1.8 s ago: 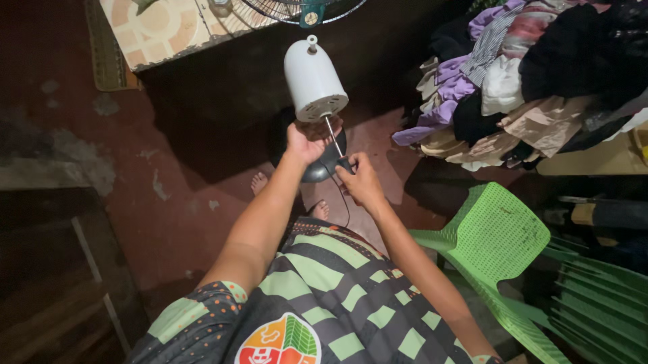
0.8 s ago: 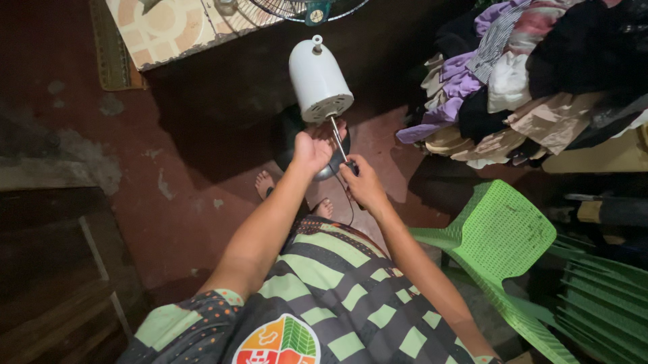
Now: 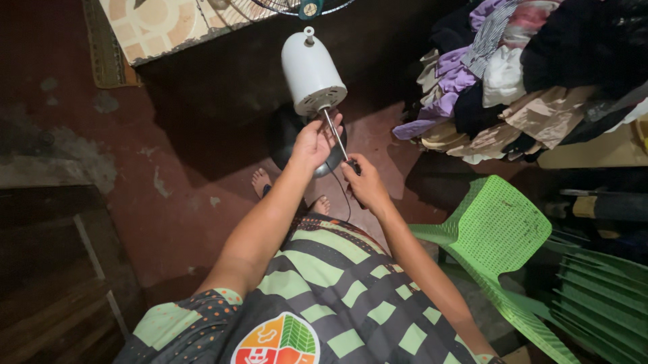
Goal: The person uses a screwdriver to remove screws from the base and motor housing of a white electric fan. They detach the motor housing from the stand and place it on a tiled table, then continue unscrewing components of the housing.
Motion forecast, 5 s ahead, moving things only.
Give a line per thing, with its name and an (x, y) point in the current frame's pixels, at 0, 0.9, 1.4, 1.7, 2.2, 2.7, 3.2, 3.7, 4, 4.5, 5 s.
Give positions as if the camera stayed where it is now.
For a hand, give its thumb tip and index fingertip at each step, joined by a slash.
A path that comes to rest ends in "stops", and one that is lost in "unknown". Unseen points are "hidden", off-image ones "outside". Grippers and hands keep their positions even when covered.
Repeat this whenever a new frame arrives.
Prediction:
red and black screwdriver: (349, 162) (354, 162) (364, 159) (358, 147) (362, 153) (357, 155) (363, 158) (363, 160) (366, 152) stops
left hand: (321, 118)/(329, 112) (322, 117)/(331, 114) (322, 122)/(329, 118) (322, 117)/(325, 118) (322, 115)/(326, 120) (324, 114)/(324, 112) (323, 116)/(319, 122) (325, 113)/(324, 121) (327, 112)/(324, 118) (317, 118)/(323, 115) (317, 114)/(327, 112)
right hand: (343, 166)/(344, 161) (347, 166)/(349, 161) (351, 163)/(357, 157) (344, 150)/(347, 149) (348, 156)/(351, 155) (346, 161)/(348, 158) (350, 162)/(353, 159) (351, 164)/(353, 162) (353, 155)/(353, 150) stops

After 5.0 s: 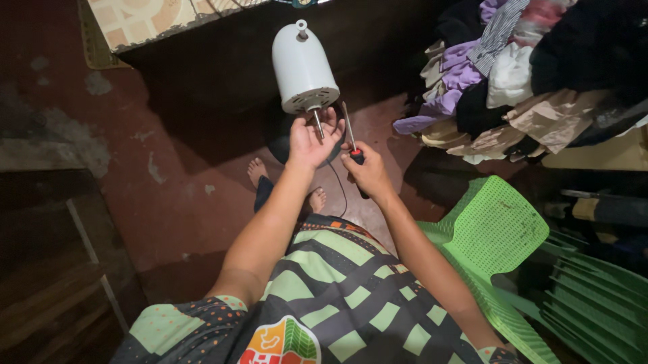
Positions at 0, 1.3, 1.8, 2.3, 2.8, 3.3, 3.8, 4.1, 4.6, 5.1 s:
red and black screwdriver: (355, 152) (351, 157) (354, 159) (290, 124) (199, 35) (198, 11) (203, 16) (186, 5) (291, 79) (351, 100)
small metal screw: hidden hidden hidden (265, 115) (160, 30) outside outside outside hidden hidden
left hand: (309, 111)/(320, 109) (307, 108)/(321, 109) (307, 131)/(313, 139) (253, 105)/(261, 109) (175, 26)/(174, 27) outside outside outside (264, 67)/(262, 62) (303, 106)/(290, 87)
right hand: (342, 158)/(343, 149) (339, 162)/(340, 154) (339, 163)/(341, 152) (274, 134)/(273, 121) (193, 50)/(198, 43) (195, 26)/(203, 17) (201, 30)/(212, 23) (179, 18)/(190, 22) (278, 83)/(282, 87) (335, 102)/(346, 79)

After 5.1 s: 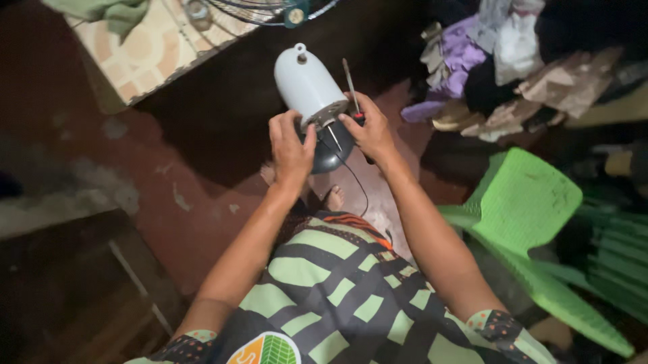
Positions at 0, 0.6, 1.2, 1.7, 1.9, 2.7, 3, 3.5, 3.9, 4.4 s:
red and black screwdriver: (357, 111) (357, 113) (347, 118) (241, 83) (190, 80) (175, 34) (168, 49) stops
left hand: (311, 127)/(297, 112) (310, 131)/(305, 121) (316, 132)/(309, 123) (263, 127)/(257, 107) (202, 108)/(194, 97) (177, 53)/(169, 51) (170, 47)/(144, 36) (150, 38)/(121, 28) (329, 136)/(315, 118) (333, 127)/(324, 108)
right hand: (342, 116)/(349, 92) (343, 118)/(349, 106) (334, 121)/(338, 106) (239, 92)/(239, 86) (200, 96)/(202, 75) (179, 56)/(188, 49) (175, 63)/(179, 56) (225, 61)/(226, 61) (356, 111)/(356, 99) (342, 119)/(345, 102)

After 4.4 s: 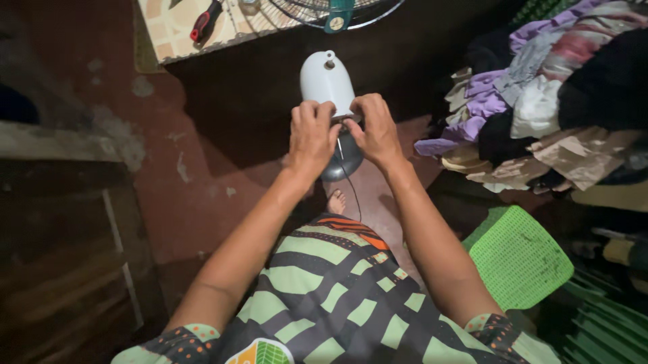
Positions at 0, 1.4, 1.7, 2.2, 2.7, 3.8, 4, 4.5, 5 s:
left hand: (337, 127)/(332, 106) (343, 125)/(338, 108) (342, 125)/(338, 109) (344, 128)/(344, 107) (353, 118)/(358, 109) (322, 130)/(313, 114) (323, 129)/(316, 113) (322, 126)/(317, 115) (322, 132)/(317, 117)
right hand: (347, 122)/(354, 106) (350, 123)/(352, 109) (350, 123)/(352, 110) (359, 122)/(363, 110) (359, 124)/(362, 112) (328, 124)/(341, 99) (328, 126)/(338, 102) (330, 126)/(338, 108) (333, 126)/(345, 104)

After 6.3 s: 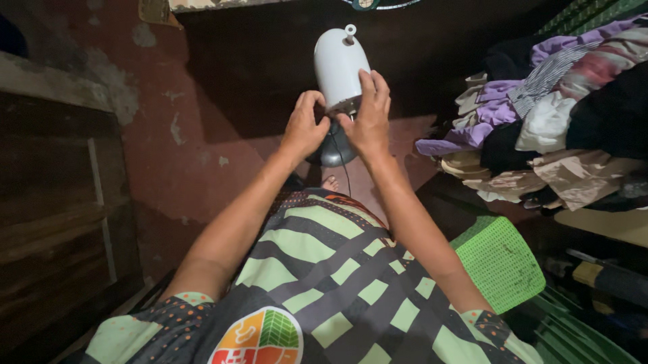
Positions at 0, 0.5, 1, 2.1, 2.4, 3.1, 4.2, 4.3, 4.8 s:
left hand: (327, 118)/(321, 103) (332, 112)/(327, 97) (363, 108)/(364, 88) (353, 106)/(348, 83) (346, 105)/(352, 89) (356, 107)/(357, 91) (339, 101)/(329, 95) (339, 99)/(328, 93) (334, 102)/(325, 94)
right hand: (341, 118)/(364, 72) (368, 108)/(381, 91) (369, 106)/(378, 93) (362, 107)/(367, 93) (363, 107)/(369, 96) (365, 108)/(371, 94) (365, 106)/(370, 99) (366, 106)/(370, 100) (364, 111)/(370, 103)

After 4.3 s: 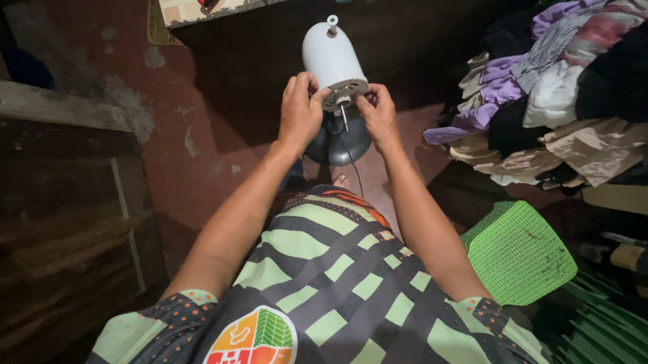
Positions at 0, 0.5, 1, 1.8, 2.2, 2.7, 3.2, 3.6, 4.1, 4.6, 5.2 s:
left hand: (326, 90)/(315, 86) (322, 94)/(312, 87) (318, 90)/(309, 81) (302, 81)/(303, 74) (297, 77)/(300, 68) (304, 88)/(315, 75) (299, 106)/(318, 80) (294, 108)/(313, 83) (292, 108)/(307, 92) (299, 89)/(306, 82) (317, 93)/(324, 88)
right hand: (357, 96)/(361, 90) (356, 102)/(361, 93) (356, 103)/(361, 94) (365, 105)/(362, 97) (354, 83)/(360, 76) (326, 93)/(330, 82) (316, 117)/(321, 97) (317, 105)/(320, 89) (313, 116)/(316, 101) (309, 124)/(304, 117) (323, 111)/(324, 107)

